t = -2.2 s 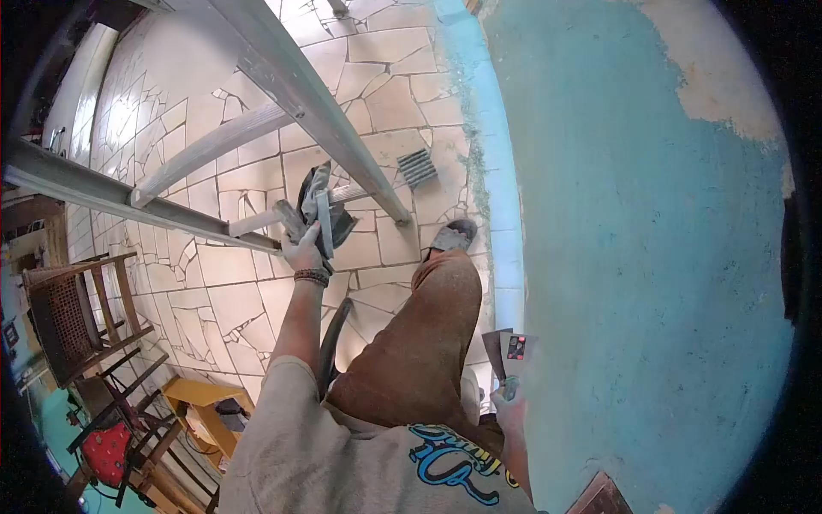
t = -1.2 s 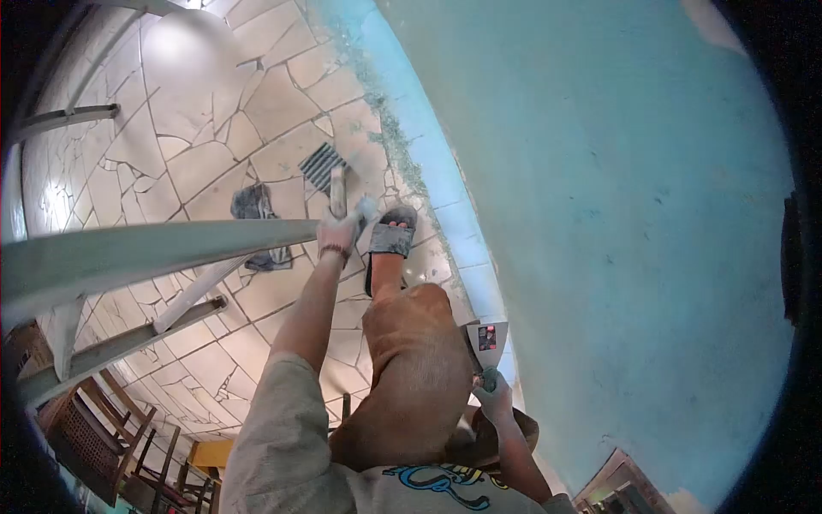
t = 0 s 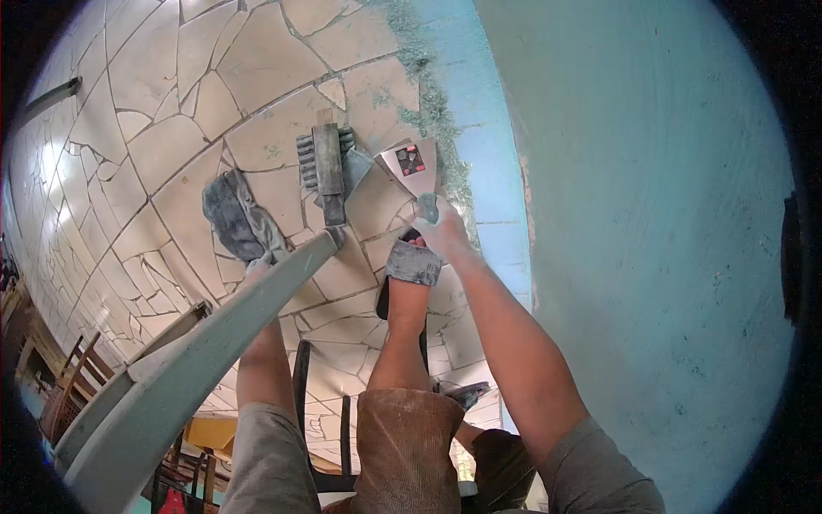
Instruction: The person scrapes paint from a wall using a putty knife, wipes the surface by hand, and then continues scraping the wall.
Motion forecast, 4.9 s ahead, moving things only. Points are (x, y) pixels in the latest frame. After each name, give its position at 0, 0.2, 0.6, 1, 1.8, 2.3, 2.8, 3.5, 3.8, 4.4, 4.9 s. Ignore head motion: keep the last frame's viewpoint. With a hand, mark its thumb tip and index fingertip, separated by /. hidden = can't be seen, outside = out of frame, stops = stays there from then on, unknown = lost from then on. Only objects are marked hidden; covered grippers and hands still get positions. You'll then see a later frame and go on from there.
wide putty knife with green-grey handle: (419, 180) (418, 175) (431, 199) (447, 217) (426, 203) (402, 171) (434, 208) outside outside outside outside
grey rag: (240, 220) (257, 241) (221, 439) (205, 294) (190, 309) stops
left hand: (270, 259)/(270, 256) (272, 306)/(267, 299) (216, 472)/(195, 465) (200, 368)/(186, 354) (240, 376)/(220, 358) (336, 354)/(325, 338) (335, 352)/(333, 355) outside outside (567, 508)/(565, 499) outside
right hand: (415, 220)/(422, 206) (416, 214)/(427, 202) (420, 240)/(434, 225) (435, 259)/(447, 246) (417, 245)/(430, 231) (383, 219)/(389, 213) (425, 273)/(437, 248) outside outside outside outside

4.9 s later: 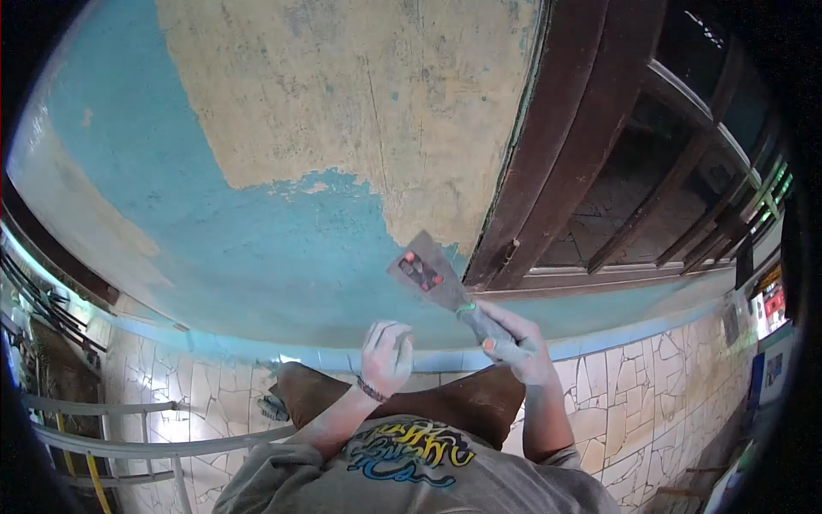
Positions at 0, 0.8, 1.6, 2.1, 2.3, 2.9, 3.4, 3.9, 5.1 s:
wide putty knife with green-grey handle: (443, 285) (446, 259) (431, 252) (441, 261) (428, 269) (408, 262) (408, 234) (420, 257) (408, 262)
left hand: (408, 342)/(407, 325) (452, 246)/(466, 211) (446, 234)/(418, 196) (426, 252)/(425, 214) (421, 264)/(435, 226) (418, 263)/(437, 227) (420, 252)/(439, 215) (429, 269)/(452, 235) (411, 266)/(438, 237)
right hand: (483, 346)/(478, 307) (486, 301)/(481, 261) (543, 290)/(520, 302) (510, 294)/(502, 275) (455, 322)/(457, 279) (426, 319)/(435, 275) (422, 306)/(434, 262) (430, 325)/(447, 282) (421, 306)/(411, 286)

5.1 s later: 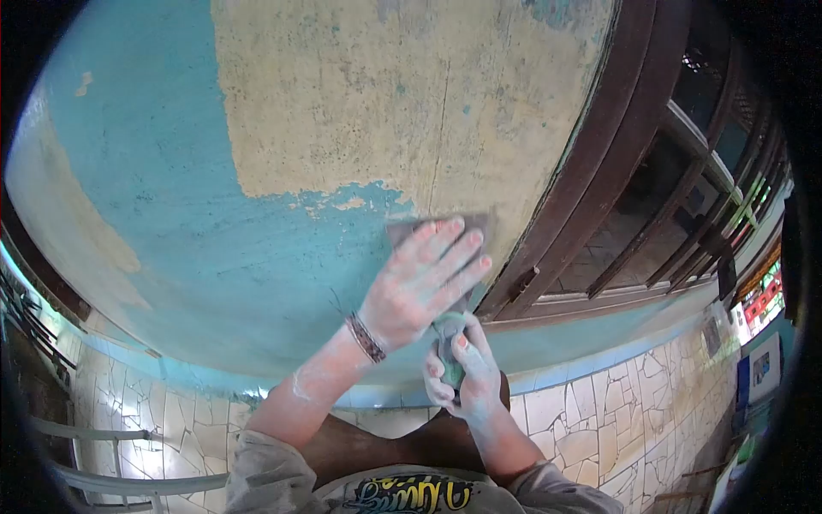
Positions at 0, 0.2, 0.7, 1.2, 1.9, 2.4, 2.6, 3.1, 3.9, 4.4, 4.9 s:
wide putty knife with green-grey handle: (447, 289) (452, 281) (463, 305) (462, 274) (463, 281) (467, 276) (466, 277) (466, 285) (489, 256) (472, 285) (452, 283)
left hand: (453, 293)/(482, 263) (460, 281)/(493, 248) (468, 306)/(497, 275) (470, 271)/(501, 237) (472, 286)/(500, 254) (476, 274)/(505, 241) (476, 275)/(503, 244) (475, 274)/(497, 244) (500, 250)/(534, 217) (482, 273)/(516, 240) (456, 265)/(495, 228)
right hand: (463, 336)/(444, 316) (471, 331)/(452, 305) (474, 341)/(458, 324) (475, 317)/(453, 295) (478, 326)/(458, 304) (486, 321)/(463, 295) (480, 319)/(457, 296) (474, 320)/(451, 299) (501, 302)/(470, 285) (481, 311)/(455, 295) (469, 319)/(443, 302)

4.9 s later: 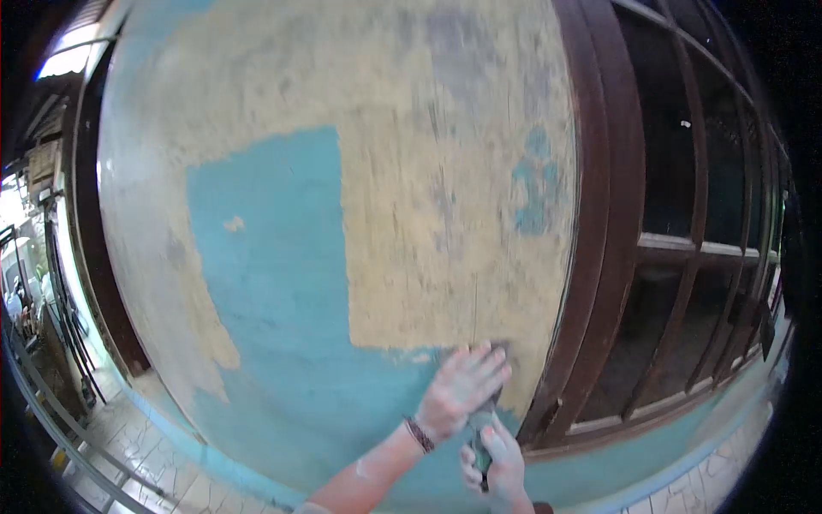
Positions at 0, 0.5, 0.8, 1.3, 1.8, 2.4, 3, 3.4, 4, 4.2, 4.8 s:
left hand: (482, 393)/(507, 368) (483, 397)/(503, 374) (485, 406)/(505, 386) (488, 403)/(507, 384) (493, 402)/(513, 381) (487, 411)/(507, 392) (492, 406)/(510, 386) (487, 395)/(506, 376) (485, 394)/(507, 374) (490, 400)/(510, 380) (489, 393)/(510, 370)

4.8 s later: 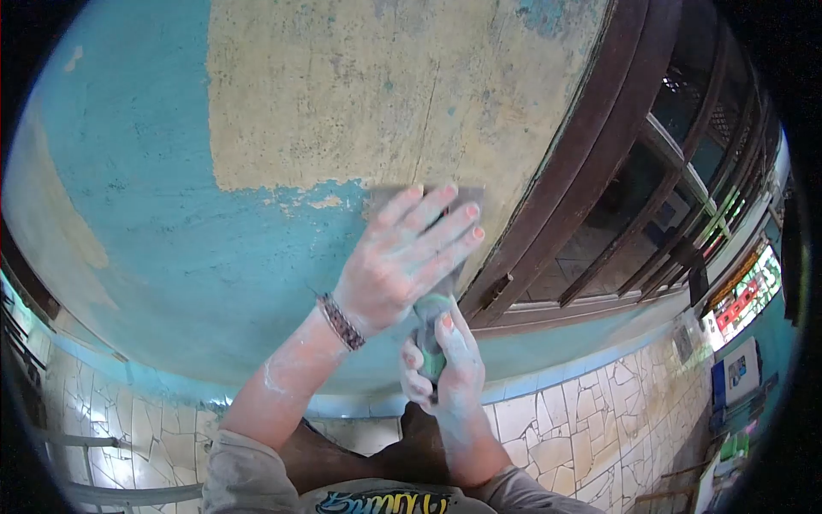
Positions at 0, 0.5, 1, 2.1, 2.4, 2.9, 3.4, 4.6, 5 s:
wide putty knife with green-grey handle: (432, 270) (430, 283) (427, 257) (455, 282) (458, 279) (462, 274) (441, 327) (421, 258) (441, 260)
left hand: (443, 267)/(475, 234) (440, 275)/(472, 244) (434, 252)/(476, 217) (467, 278)/(500, 250) (471, 275)/(502, 249) (475, 269)/(507, 242) (445, 323)/(475, 293) (517, 325)/(517, 260) (506, 282)/(485, 294)
right hand: (442, 315)/(419, 292) (446, 326)/(420, 305) (438, 303)/(411, 285) (469, 319)/(441, 301) (473, 317)/(444, 299) (478, 314)/(447, 294) (451, 353)/(432, 343) (498, 328)/(489, 290) (516, 335)/(511, 301)

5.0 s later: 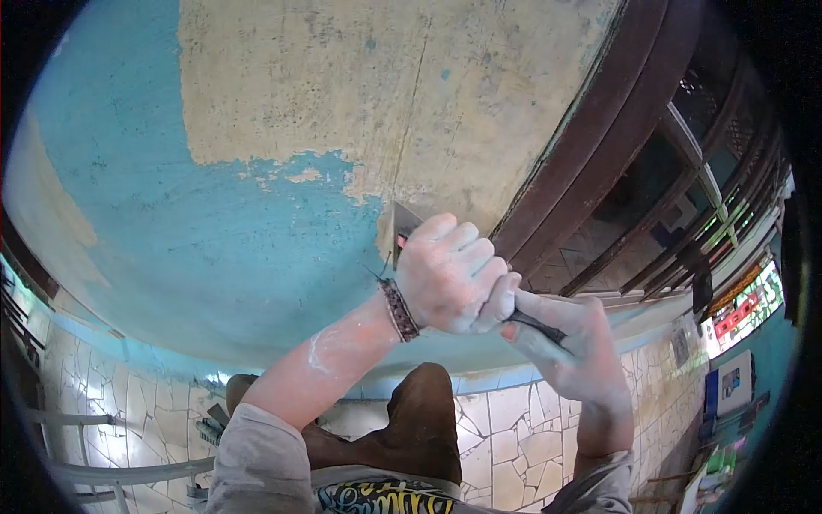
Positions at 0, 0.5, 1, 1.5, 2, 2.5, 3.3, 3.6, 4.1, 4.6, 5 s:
wide putty knife with green-grey handle: (430, 244) (492, 261) (466, 226) (474, 213) (512, 223) (496, 224) (481, 242) (491, 240) (511, 247) (465, 269) (486, 266)
left hand: (502, 274)/(478, 285) (531, 236)/(506, 247) (524, 215)/(511, 194) (509, 183)/(491, 200) (524, 166)/(500, 201) (496, 202)/(482, 209) (494, 209)/(474, 232) (494, 214)/(475, 233) (503, 236)/(490, 227) (474, 253)/(458, 252) (484, 257)/(479, 249)
right hand: (510, 334)/(507, 295) (609, 283)/(601, 267) (725, 212)/(642, 246) (706, 223)/(619, 246) (726, 222)/(652, 244) (696, 213)/(604, 246) (663, 256)/(592, 287) (677, 289)/(604, 294) (689, 286)/(614, 292) (636, 275)/(562, 298) (652, 290)/(595, 301)

